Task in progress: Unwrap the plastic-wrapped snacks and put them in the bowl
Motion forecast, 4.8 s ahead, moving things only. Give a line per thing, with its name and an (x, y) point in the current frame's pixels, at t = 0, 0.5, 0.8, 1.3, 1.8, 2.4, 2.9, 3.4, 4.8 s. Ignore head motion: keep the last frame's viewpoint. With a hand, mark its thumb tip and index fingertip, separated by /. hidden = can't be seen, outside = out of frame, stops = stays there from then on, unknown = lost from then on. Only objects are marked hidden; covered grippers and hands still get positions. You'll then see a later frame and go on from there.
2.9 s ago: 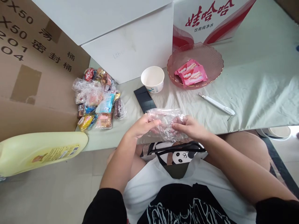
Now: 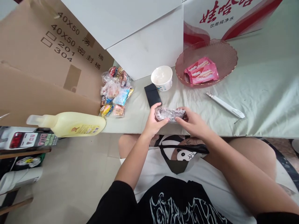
brown cocoa snack packets: (170, 114) (166, 111) (167, 110) (166, 109) (162, 104) (171, 116) (166, 113) (167, 114) (184, 108)
clear plastic wrap: (170, 114) (168, 111) (167, 109) (167, 108) (162, 103) (166, 115) (179, 112) (173, 106) (170, 119)
white utility knife: (226, 106) (207, 104) (179, 115) (178, 115) (200, 109) (223, 97) stops
left hand: (170, 117)/(160, 103) (165, 113)/(166, 106) (165, 114)/(168, 108) (165, 110)/(165, 111) (162, 106)/(149, 101) (157, 110)/(156, 110) (149, 115)/(150, 115) (173, 140)/(174, 142) (164, 112)/(164, 117)
right hand: (175, 117)/(177, 111) (204, 108)/(202, 108) (174, 110)/(168, 110) (172, 113)/(172, 113) (193, 109)/(194, 108) (178, 120)/(173, 106) (202, 105)/(198, 104) (173, 128)/(164, 125) (175, 114)/(177, 110)

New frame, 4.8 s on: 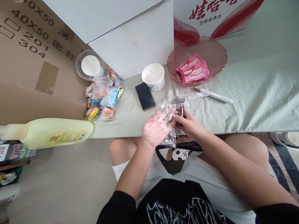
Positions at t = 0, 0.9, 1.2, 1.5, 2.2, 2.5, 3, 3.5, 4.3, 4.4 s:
brown cocoa snack packets: (178, 109) (202, 68) stops
clear plastic wrap: (164, 121) (162, 138) (156, 131) (163, 113) (167, 132) (173, 158) (166, 109) (164, 123) (160, 125) (160, 125)
left hand: (158, 114)/(158, 119) (139, 113)/(149, 112) (128, 113)/(146, 111) (139, 114)/(138, 112) (134, 127)/(130, 129) (153, 128)/(148, 130) (159, 119)/(162, 114) (149, 115)/(157, 121) (147, 117)/(148, 117) (140, 115)/(147, 122)
right hand: (170, 116)/(171, 111) (181, 128)/(168, 104) (174, 111)/(178, 114) (189, 100)/(193, 93) (196, 125)/(193, 137) (179, 133)/(164, 132) (166, 120)/(166, 111) (177, 113)/(175, 114) (173, 117)/(172, 116) (176, 115)/(174, 121)

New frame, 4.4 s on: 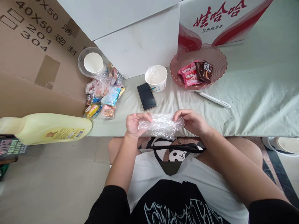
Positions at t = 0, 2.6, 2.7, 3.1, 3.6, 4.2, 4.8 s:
pink pastry snack packets: (100, 88) hidden hidden (108, 103) (88, 89) (161, 105) (155, 109)
clear plastic wrap: (98, 86) hidden hidden (105, 101) (77, 90) (152, 104) (153, 104)
right hand: (179, 116)/(176, 121) (171, 116)/(172, 118) (171, 116)/(172, 118) (170, 117)/(172, 118) (167, 116)/(169, 115) (167, 109)/(169, 105) (163, 117)/(156, 113)

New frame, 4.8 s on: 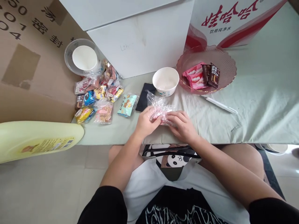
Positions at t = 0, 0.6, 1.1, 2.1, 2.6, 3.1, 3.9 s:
white utility knife: (220, 105) (219, 103) (184, 117) (185, 113) (186, 116) (213, 107) (213, 107)
pink pastry snack packets: (161, 114) (171, 119) (169, 115) (164, 107) (155, 102) (171, 113) (172, 120)
clear plastic wrap: (159, 109) (172, 120) (168, 112) (164, 106) (155, 102) (171, 111) (162, 119)
left hand: (159, 117)/(161, 109) (166, 126)/(176, 117) (167, 128)/(177, 122) (161, 114)/(159, 108) (153, 108)/(144, 104) (172, 121)/(167, 108) (137, 110)/(134, 107)
right hand: (170, 123)/(163, 119) (213, 108)/(214, 100) (178, 119)/(179, 116) (182, 113)/(175, 112) (182, 116)/(175, 116) (193, 115)/(186, 103) (205, 108)/(200, 106)

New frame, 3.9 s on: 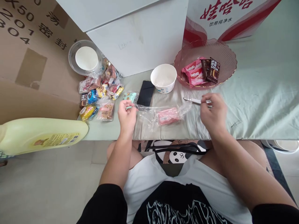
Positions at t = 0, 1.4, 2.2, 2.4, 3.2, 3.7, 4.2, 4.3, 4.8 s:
pink pastry snack packets: (168, 116) (203, 91) (210, 66) stops
clear plastic wrap: (159, 116) (163, 123) (171, 131) (172, 124) (166, 117) (165, 120) (173, 138) (171, 126) (169, 105)
left hand: (135, 107)/(132, 104) (140, 100)/(139, 106) (148, 104)/(154, 104) (159, 118)/(160, 106) (138, 106)/(132, 95) (139, 110)/(135, 113) (152, 101)/(159, 108) (137, 95)/(158, 99) (163, 109)/(156, 99)
right hand: (202, 104)/(197, 102) (206, 89)/(190, 87) (174, 113)/(177, 118) (181, 104)/(184, 104) (193, 108)/(194, 92) (192, 109)/(194, 113) (172, 137)/(174, 136) (169, 128)/(175, 133) (179, 106)/(180, 101)

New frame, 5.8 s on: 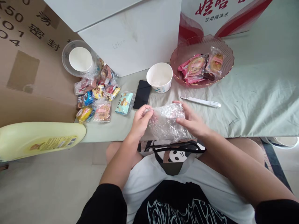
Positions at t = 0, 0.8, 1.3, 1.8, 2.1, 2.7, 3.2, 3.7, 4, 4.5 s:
clear plastic wrap: (166, 122) (164, 116) (165, 114) (176, 125) (158, 93) (157, 76) stops
plastic-wrapped light blue snack packet: (124, 103) (124, 103) (124, 103) (124, 103) (124, 103) (124, 103) (118, 99) (170, 120) (167, 114) (150, 102)
left hand: (154, 110)/(152, 112) (152, 113)/(151, 115) (149, 112)/(147, 108) (179, 129)/(174, 127) (156, 96)/(154, 100) (145, 62)/(149, 63) (122, 106)/(120, 98) (171, 127)/(169, 110) (169, 120)/(164, 97) (147, 104)/(151, 103)
right hand: (172, 119)/(171, 111) (175, 115)/(176, 111) (176, 119)/(176, 113) (175, 129)/(178, 129) (180, 113)/(182, 106) (181, 109)/(181, 106) (179, 115)/(179, 114) (172, 113)/(172, 107) (171, 116)/(165, 113) (201, 104)/(201, 98)

